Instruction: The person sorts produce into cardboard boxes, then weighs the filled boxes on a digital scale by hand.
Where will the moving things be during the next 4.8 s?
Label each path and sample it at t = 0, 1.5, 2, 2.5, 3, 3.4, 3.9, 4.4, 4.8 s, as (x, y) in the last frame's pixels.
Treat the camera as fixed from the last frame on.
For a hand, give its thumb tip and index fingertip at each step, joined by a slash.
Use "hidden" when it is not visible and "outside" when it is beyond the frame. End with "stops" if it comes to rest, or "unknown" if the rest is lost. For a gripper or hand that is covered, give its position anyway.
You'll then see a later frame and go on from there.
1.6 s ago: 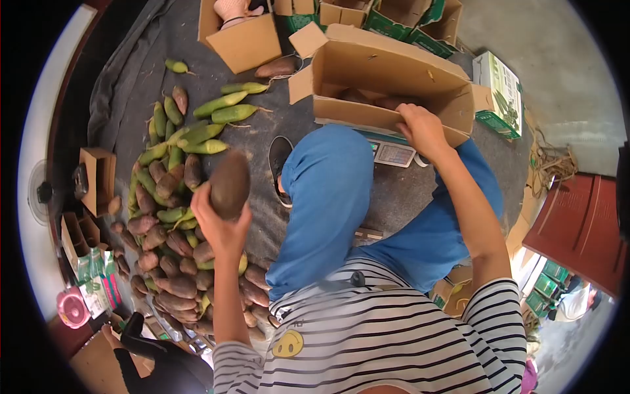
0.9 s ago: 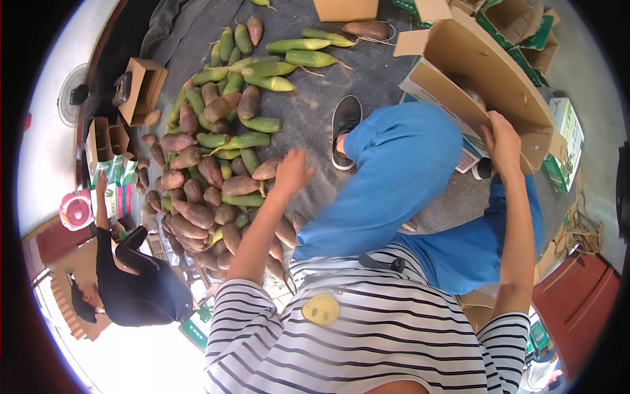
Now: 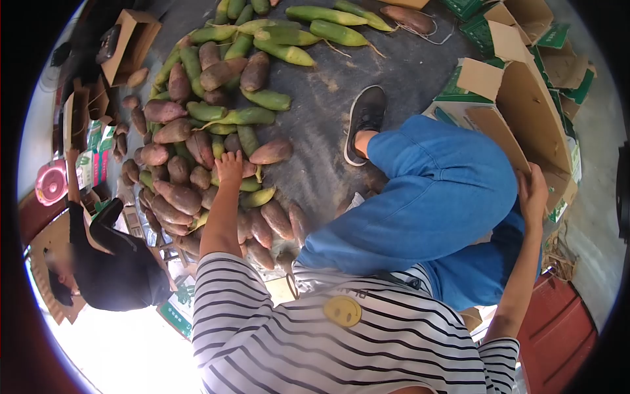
reddish-brown radish: (239, 170) (498, 98) stops
plump purple radish: (271, 153) (271, 153) (276, 151) (285, 153) (481, 56) hidden hidden hidden hidden
round brownish-purple radish: hidden hidden (214, 198) (214, 198) (214, 198) (214, 198) (214, 198) (218, 217) (255, 182)
left hand: (235, 169)/(237, 153) (406, 86)/(397, 55) (269, 163)/(266, 138) (291, 168)/(276, 146) (529, 132)/(508, 39) (464, 127)/(463, 85) (261, 217)/(253, 208) (230, 221)/(209, 225) (272, 189)/(245, 182)

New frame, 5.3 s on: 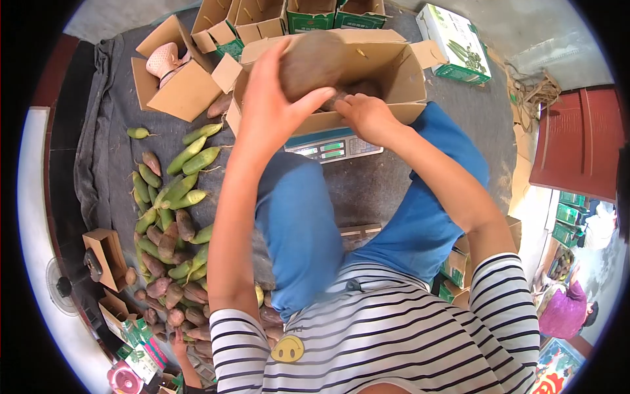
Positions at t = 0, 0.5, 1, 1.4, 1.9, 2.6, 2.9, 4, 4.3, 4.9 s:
round brownish-purple radish: (313, 65) (372, 89) hidden hidden hidden hidden hidden hidden hidden hidden
green cardboard box with side flaps: (333, 87) (333, 87) (333, 87) (333, 87) (333, 87) (333, 87) (331, 95) (414, 110) (471, 178) (497, 212)
left hand: (327, 93)/(287, 42) (349, 59)/(321, 28) (316, 100)/(301, 80) (315, 105)/(302, 83) (319, 101)/(304, 86) (322, 97)/(306, 68) (320, 117)/(310, 92) (428, 117)/(427, 117) (515, 178)/(523, 174) (390, 124)/(396, 103)
right hand: (347, 117)/(345, 111) (346, 123)/(347, 110) (357, 116)/(358, 96) (353, 120)/(356, 103) (352, 108)/(356, 94) (358, 105)/(356, 86) (431, 79)/(429, 63) (466, 110)/(467, 106) (496, 209)/(498, 209) (510, 227)/(516, 229)

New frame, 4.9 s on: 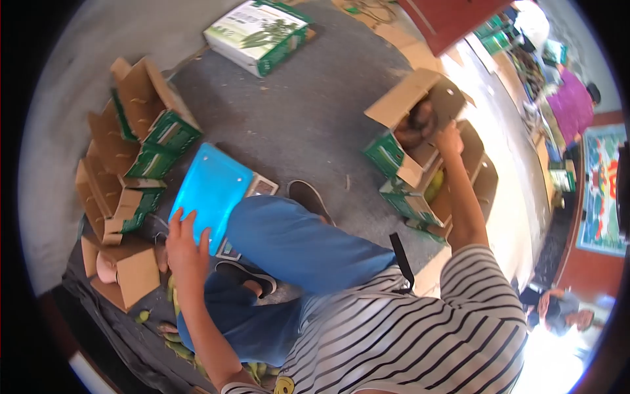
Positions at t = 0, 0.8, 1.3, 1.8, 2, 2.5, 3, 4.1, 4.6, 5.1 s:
green cardboard box with side flaps: (418, 126) (418, 110) stops
white and green printed cardboard box: (258, 35) (258, 35) (258, 35) (245, 36) (242, 33) (249, 36) (238, 42) (275, 72) (263, 95) (275, 83)
left hand: (204, 232)/(192, 214) (218, 256)/(203, 238) (214, 251)/(199, 231) (211, 251)/(197, 228) (214, 250)/(200, 228) (217, 242)/(203, 219) (216, 239)/(203, 217) (223, 252)/(207, 231) (220, 260)/(205, 244) (194, 267)/(182, 261)
right hand: (441, 130)/(450, 124) (277, 98)/(274, 88) (251, 74)/(250, 56) (246, 80)/(250, 57) (234, 112)/(238, 94) (261, 56)/(267, 61) (225, 66)/(225, 67) (324, 82)/(319, 70) (281, 141)/(266, 123) (280, 109)/(278, 92)

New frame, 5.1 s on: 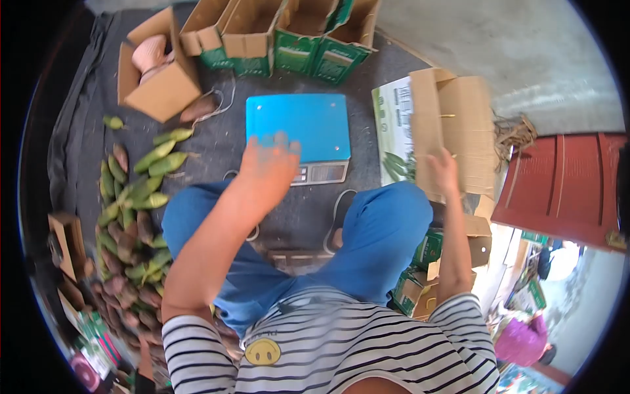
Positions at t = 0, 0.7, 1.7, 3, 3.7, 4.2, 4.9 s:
white and green printed cardboard box: (438, 138) (302, 98) (304, 115) (306, 103) stops
long purple radish: hidden (159, 339) (159, 339) (159, 339) (159, 339) (165, 338) (172, 324)
left hand: (290, 171)/(287, 154) (273, 140)/(271, 122) (289, 94)/(285, 79) (230, 295)/(222, 290) (202, 313)/(198, 311) (166, 330)/(170, 333) (168, 321)/(176, 321)
right hand: (430, 157)/(438, 146) (338, 139)/(330, 127) (324, 150)/(318, 141) unknown

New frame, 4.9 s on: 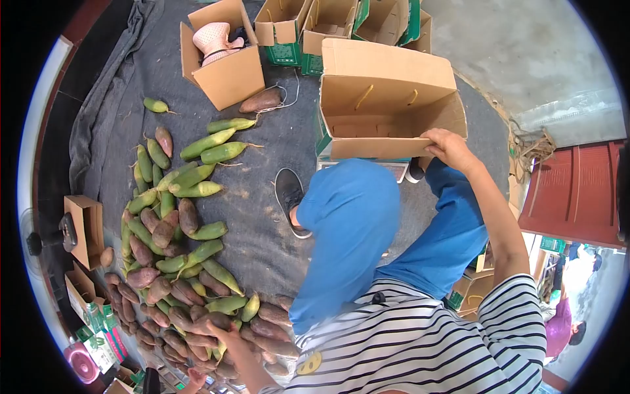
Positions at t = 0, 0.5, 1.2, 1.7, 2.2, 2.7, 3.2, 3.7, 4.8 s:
long purple radish: (210, 323) (316, 134) (381, 120) (369, 119) (357, 119) (346, 118) stops
small yellow-green radish: (250, 308) (250, 308) (250, 308) (250, 308) (247, 310) (246, 268) (373, 125) hidden hidden
long green radish: (222, 276) (222, 276) (222, 276) (222, 276) (222, 276) (222, 276) (222, 276) (220, 275) (290, 157)
left hand: (206, 320)/(213, 320) (336, 183)/(297, 140) (390, 127)/(365, 99) (225, 252)/(219, 251) (259, 303)/(251, 297) (249, 273)/(235, 267) (333, 137)/(314, 115) (244, 295)/(237, 294) (290, 218)/(290, 224)
right hand: (430, 149)/(425, 138) (426, 145)/(422, 139) (423, 144)/(417, 137) stops

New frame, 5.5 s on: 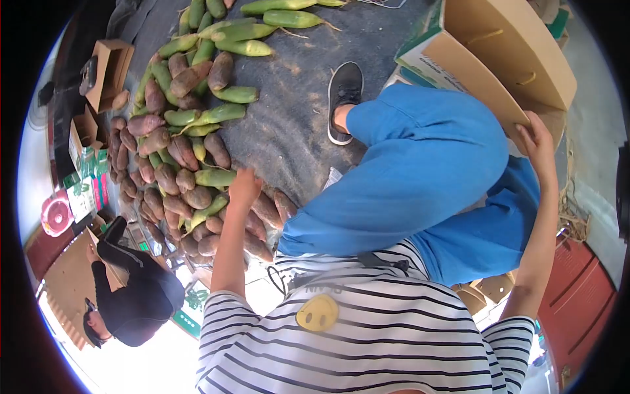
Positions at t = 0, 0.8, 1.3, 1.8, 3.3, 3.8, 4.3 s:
thick purple radish: (267, 210) (266, 204) (264, 193) (425, 2) hidden (466, 49) hidden
tapered purple radish: (285, 206) (285, 206) (285, 206) hidden (280, 202) (290, 25) (502, 81)
left hand: (260, 181)/(251, 172) (274, 205)/(260, 215) (278, 196)/(258, 202) (462, 53)/outside (288, 204)/(278, 199) (270, 30)/(269, 10) (313, 139)/(296, 129)

